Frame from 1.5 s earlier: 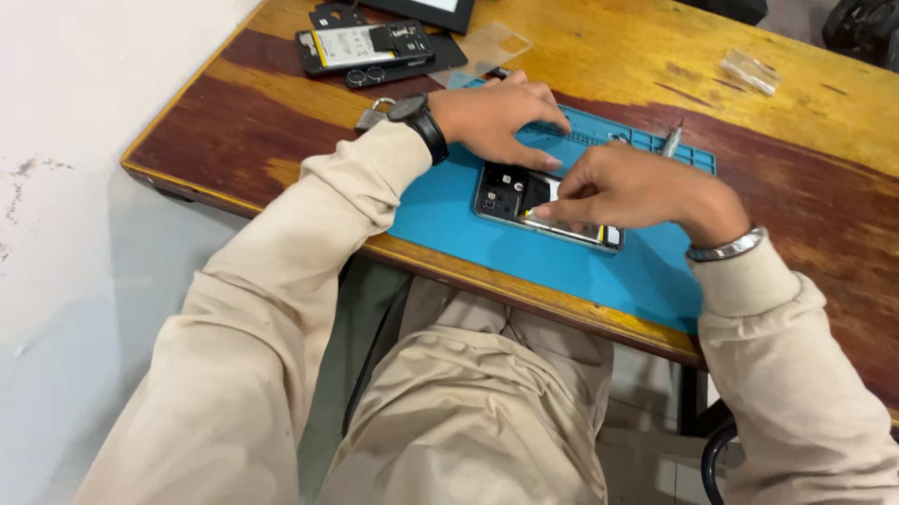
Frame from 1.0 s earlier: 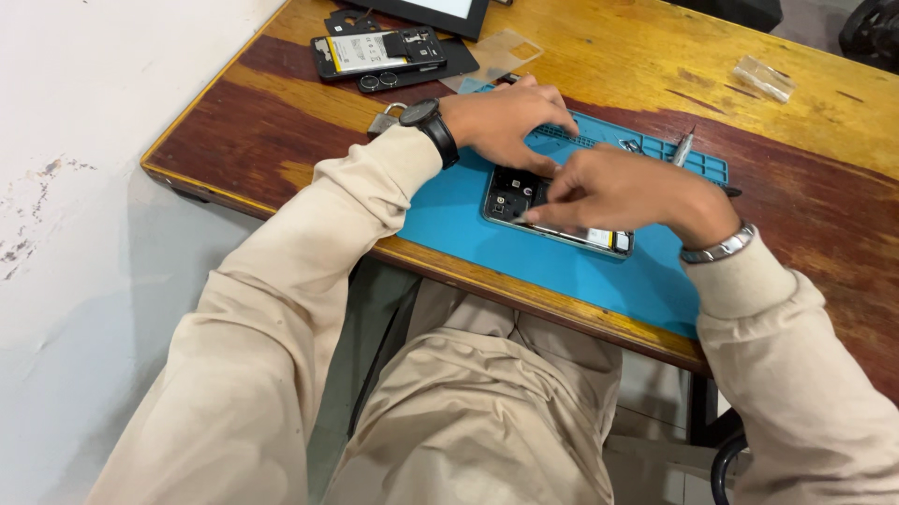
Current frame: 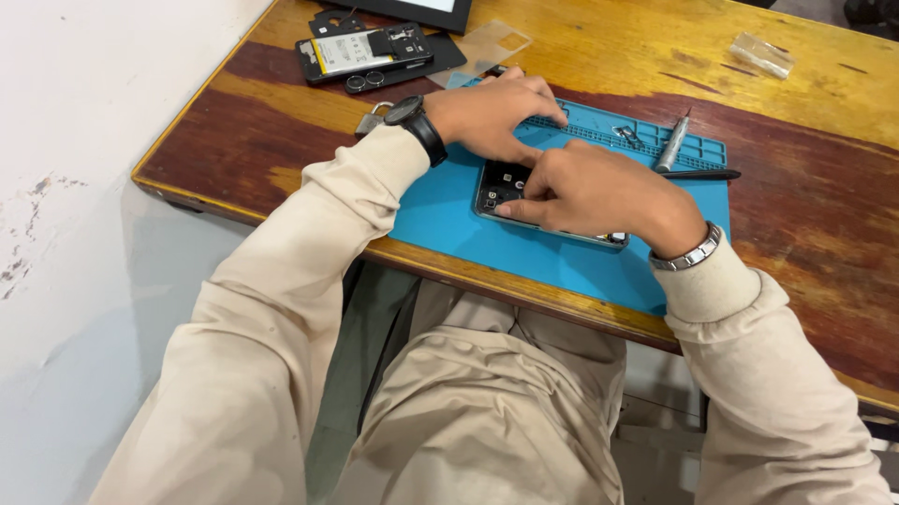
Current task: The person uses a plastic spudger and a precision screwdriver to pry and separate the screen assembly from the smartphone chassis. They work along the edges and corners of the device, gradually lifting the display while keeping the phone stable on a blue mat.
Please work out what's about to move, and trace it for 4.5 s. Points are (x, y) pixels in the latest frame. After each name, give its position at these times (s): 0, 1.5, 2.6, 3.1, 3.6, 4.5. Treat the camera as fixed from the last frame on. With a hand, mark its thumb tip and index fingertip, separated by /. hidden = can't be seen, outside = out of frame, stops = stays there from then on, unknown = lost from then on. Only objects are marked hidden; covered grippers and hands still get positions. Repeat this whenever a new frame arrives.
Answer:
opened smartphone with exposed battery: (552, 205) (545, 203) (550, 204) (563, 221) (562, 216) (559, 214)
left hand: (538, 169)/(562, 122) (539, 169)/(557, 124) (538, 168)/(560, 126) (543, 143)/(558, 109) (538, 137)/(549, 107) (517, 168)/(526, 61)
right hand: (507, 216)/(551, 223) (501, 219)/(541, 227) (506, 218)/(548, 231) (514, 205)/(572, 199) (522, 171)/(552, 171) (510, 185)/(555, 188)

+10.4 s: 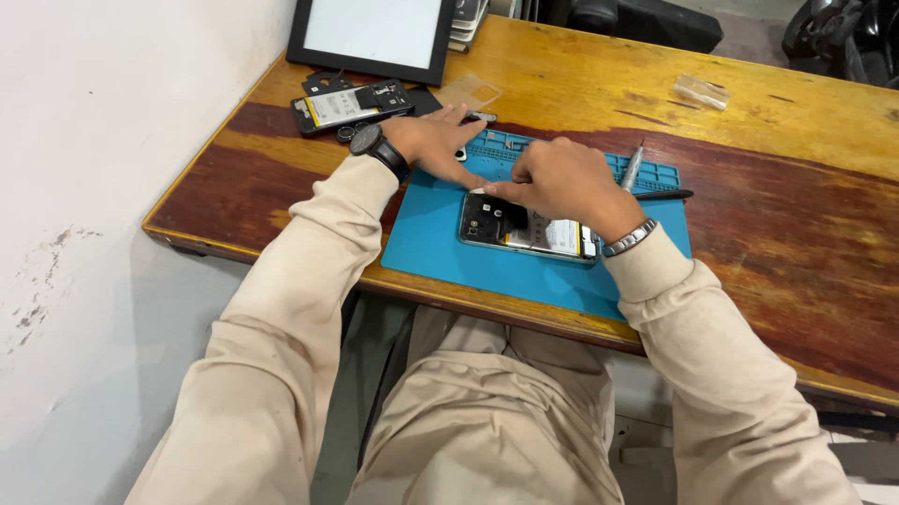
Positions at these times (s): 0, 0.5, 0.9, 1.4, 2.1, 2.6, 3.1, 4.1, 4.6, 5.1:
opened smartphone with exposed battery: (528, 227) (531, 227) (532, 231) (532, 236) (534, 240) (530, 246) (529, 244) (531, 238) stops
left hand: (481, 195)/(478, 120) (483, 195)/(479, 120) (485, 198)/(481, 122) (485, 199)/(481, 126) (483, 206)/(481, 137) (480, 210)/(479, 143) (481, 209)/(478, 141) (482, 202)/(478, 135) stops
right hand: (487, 195)/(521, 194) (489, 195)/(523, 198) (488, 202)/(524, 206) (490, 204)/(521, 202) (498, 198)/(530, 213) (487, 208)/(524, 216) (488, 217)/(522, 223) (491, 209)/(532, 227) (489, 201)/(523, 210) (485, 214)/(524, 214)

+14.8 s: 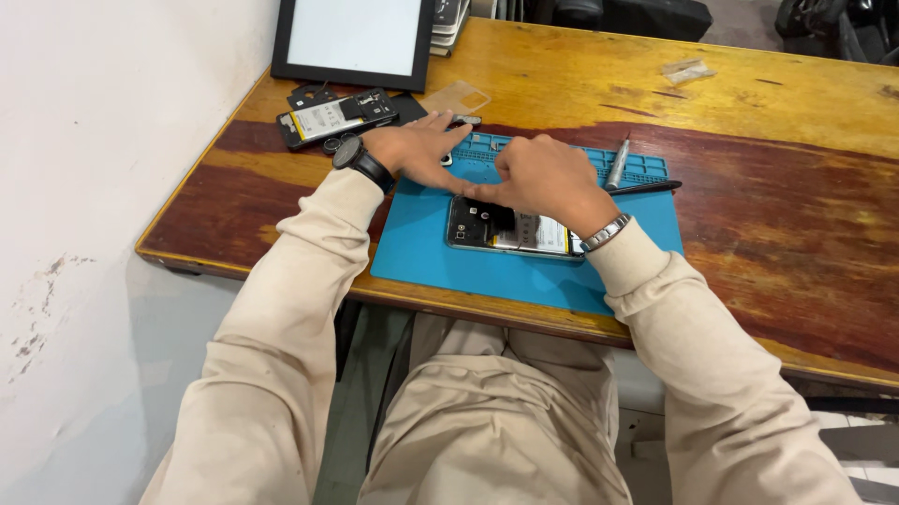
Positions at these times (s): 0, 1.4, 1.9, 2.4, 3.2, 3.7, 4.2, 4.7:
right hand: (471, 199)/(520, 202) (478, 195)/(519, 202) (485, 191)/(521, 188) (503, 194)/(542, 193) (514, 193)/(558, 193) (498, 194)/(540, 191) (486, 197)/(524, 193) (488, 195)/(525, 190)

